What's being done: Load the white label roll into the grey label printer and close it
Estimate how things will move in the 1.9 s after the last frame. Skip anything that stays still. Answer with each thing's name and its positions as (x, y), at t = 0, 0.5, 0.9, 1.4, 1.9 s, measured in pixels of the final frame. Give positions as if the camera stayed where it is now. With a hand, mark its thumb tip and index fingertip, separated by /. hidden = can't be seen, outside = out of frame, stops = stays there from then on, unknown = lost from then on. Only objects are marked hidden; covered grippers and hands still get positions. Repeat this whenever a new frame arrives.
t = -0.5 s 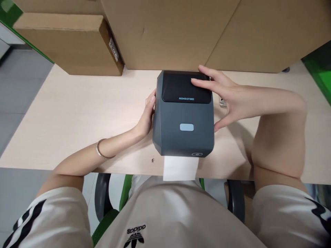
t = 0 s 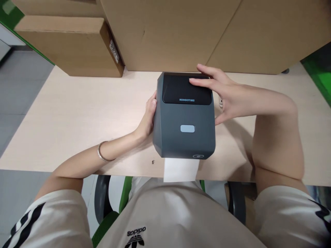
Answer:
grey label printer lid: (186, 114) (217, 79) (196, 39) (190, 40) (190, 40)
right hand: (208, 132)/(187, 81) (214, 94)/(201, 60) (225, 37)/(203, 58) (207, 67)/(214, 73) (175, 115)/(167, 95)

